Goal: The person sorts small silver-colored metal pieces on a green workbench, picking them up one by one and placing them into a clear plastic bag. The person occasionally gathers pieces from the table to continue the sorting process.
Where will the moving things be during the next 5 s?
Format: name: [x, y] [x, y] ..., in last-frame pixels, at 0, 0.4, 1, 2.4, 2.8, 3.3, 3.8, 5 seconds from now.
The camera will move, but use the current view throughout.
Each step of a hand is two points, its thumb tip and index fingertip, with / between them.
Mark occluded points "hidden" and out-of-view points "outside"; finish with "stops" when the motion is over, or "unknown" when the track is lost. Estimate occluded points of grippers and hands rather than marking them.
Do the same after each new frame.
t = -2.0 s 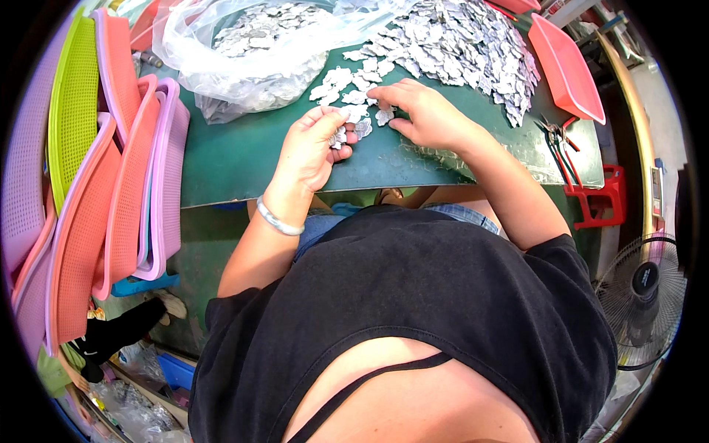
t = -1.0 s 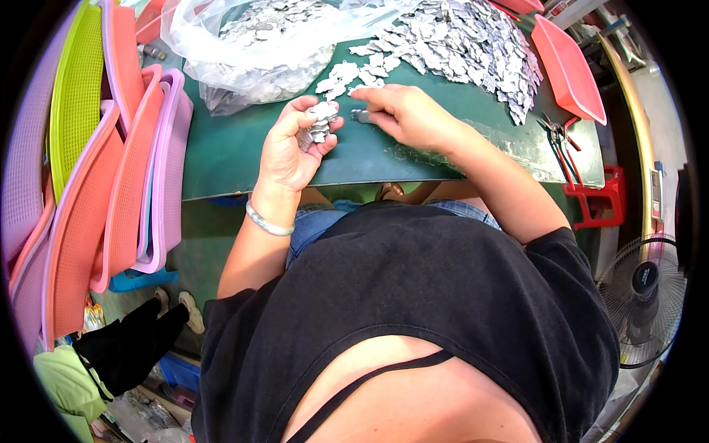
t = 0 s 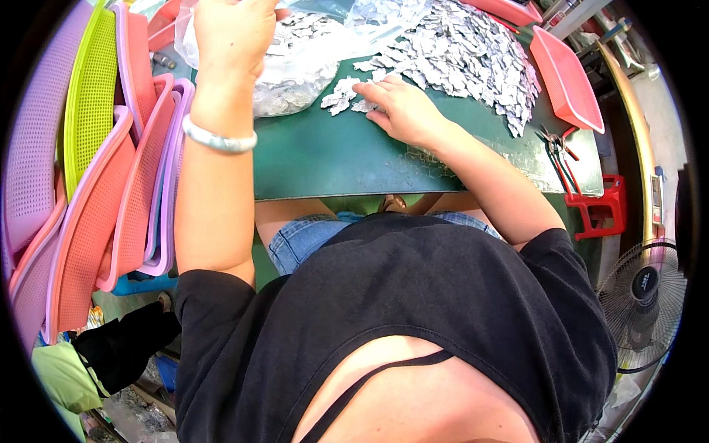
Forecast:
handful of silver metal pieces: hidden hidden [350, 137] [363, 142] [365, 131] [358, 135] [360, 137] [354, 133]
left hand: outside [350, 108]/[349, 112] [350, 119]/[353, 116] [366, 123]/[369, 117] [363, 121]/[364, 121] [358, 119]/[358, 114] [357, 122]/[356, 117] [352, 121]/[354, 114]
right hand: [374, 114]/[359, 88] [381, 102]/[372, 84] [389, 112]/[373, 86] [395, 112]/[384, 88] [383, 101]/[362, 79] [378, 103]/[367, 82] [366, 92]/[337, 72] [378, 109]/[361, 87]

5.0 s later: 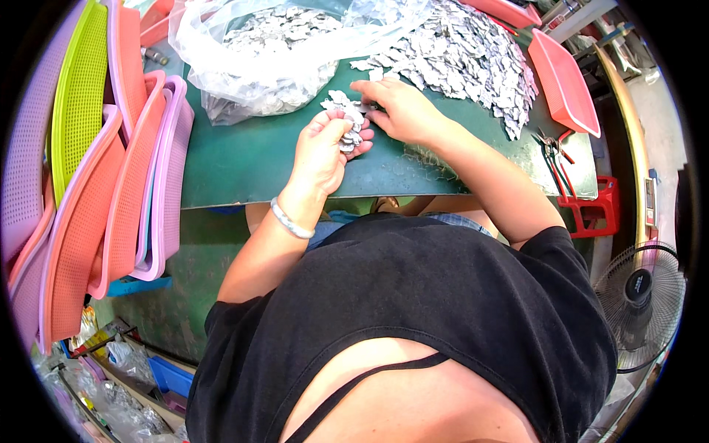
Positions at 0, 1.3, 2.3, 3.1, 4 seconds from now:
handful of silver metal pieces: [350, 133] [349, 139] [350, 139] [364, 134] [405, 121]
left hand: [348, 120]/[350, 113] [343, 121]/[341, 116] [349, 129]/[346, 122] [369, 117]/[364, 112] [423, 106]/[419, 98]
right hand: [374, 109]/[357, 86] [349, 91]/[337, 69] [347, 99]/[335, 77] [390, 107]/[376, 84] [441, 110]/[436, 79]

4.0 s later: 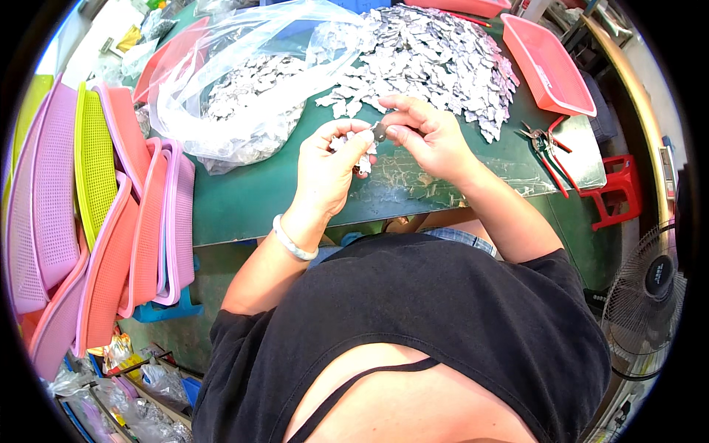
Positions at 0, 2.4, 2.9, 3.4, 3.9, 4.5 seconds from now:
pile of silver metal pieces: [430, 64] [430, 64] [430, 64] [432, 56] [409, 73] [404, 78]
handful of silver metal pieces: [354, 153] [347, 142] [340, 129] hidden hidden hidden
left hand: [368, 135]/[366, 128] [356, 140]/[345, 113] [345, 127]/[339, 103] [333, 90]/[336, 72] [355, 33]/[337, 24] [356, 29]/[350, 22]
right hand: [393, 132]/[382, 103] [372, 29]/[369, 14] [400, 75]/[399, 49] [407, 88]/[400, 67] [371, 18]/[370, 8] [366, 30]/[367, 18]

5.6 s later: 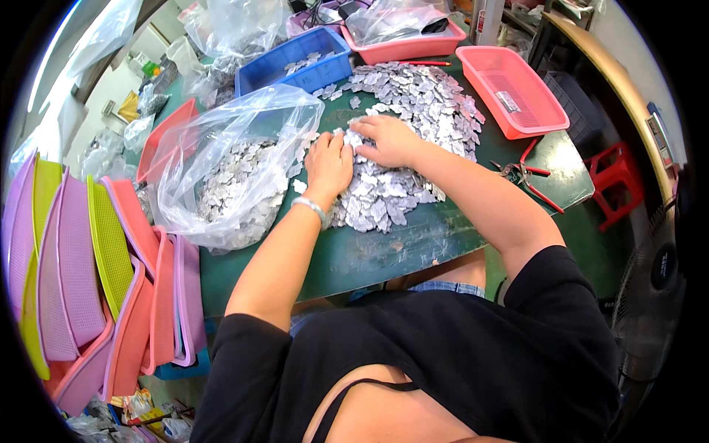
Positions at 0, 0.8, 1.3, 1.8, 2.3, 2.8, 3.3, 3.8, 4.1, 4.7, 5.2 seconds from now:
pile of silver metal pieces: [397, 155] [392, 172] [392, 171] [390, 175] [381, 173] [386, 177] [384, 179] [388, 173] [391, 170] [392, 159] [392, 159]
left hand: [346, 148]/[341, 135] [372, 75]/[367, 69] [372, 85]/[369, 77] [367, 111]/[366, 105] [339, 94]/[330, 89] [341, 101]/[335, 96] [337, 100]/[329, 97] [342, 108]/[345, 101] [342, 114]/[344, 110] [335, 193]/[336, 182] [338, 246]/[341, 237]
right hand: [360, 149]/[355, 127] [381, 79]/[380, 65] [383, 89]/[379, 74] [381, 115]/[373, 97] [377, 91]/[373, 74] [381, 103]/[370, 94] [370, 101]/[364, 87] [404, 88]/[394, 80] [404, 99]/[388, 83] [458, 191]/[449, 167] [376, 229]/[378, 199]

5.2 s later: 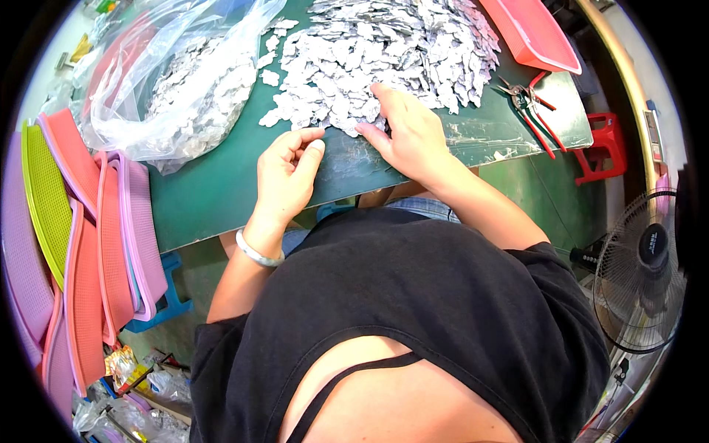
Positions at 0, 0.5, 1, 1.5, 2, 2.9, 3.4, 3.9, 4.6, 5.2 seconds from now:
handful of silver metal pieces: hidden hidden hidden [318, 140] [307, 159] [298, 162] [317, 160] [309, 164] [321, 158] [311, 163]
left hand: [319, 147]/[321, 136] [330, 153]/[334, 141] [328, 142]/[334, 133] [302, 133]/[319, 129] [296, 130]/[324, 128] [275, 134]/[308, 132] [313, 140]/[325, 135] [303, 135]/[318, 134] [313, 128]/[325, 132] [302, 130]/[313, 136]
right hand: [367, 128]/[374, 90] [387, 115]/[385, 88] [364, 138]/[357, 106] [383, 125]/[372, 90] [372, 124]/[359, 92] [359, 137]/[339, 110] [358, 134]/[341, 101] [354, 114]/[339, 83] [363, 97]/[365, 71] [370, 140]/[353, 110]

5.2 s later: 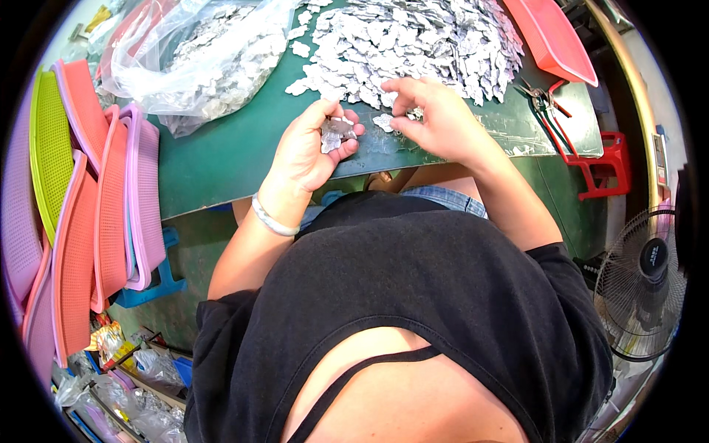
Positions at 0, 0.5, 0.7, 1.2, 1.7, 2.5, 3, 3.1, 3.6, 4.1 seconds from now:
handful of silver metal pieces: [337, 134] [359, 135] [354, 128] [347, 131] [352, 117] [345, 118] [335, 122] [329, 122] [346, 124] [339, 122]
left hand: [333, 100]/[342, 107] [361, 114]/[363, 114] [353, 107]/[355, 109] [346, 103]/[355, 102] [357, 82]/[356, 84] [348, 89]/[347, 90] [336, 97]/[335, 89] [326, 92]/[327, 88] [348, 91]/[346, 91] [338, 89]/[342, 89]
right hand: [398, 119]/[386, 87] [391, 106]/[385, 82] [397, 81]/[393, 49] [392, 71]/[382, 42] [380, 74]/[366, 49] [380, 77]/[363, 50] [379, 103]/[354, 68] [380, 99]/[356, 64] [378, 85]/[370, 53] [393, 91]/[378, 58]

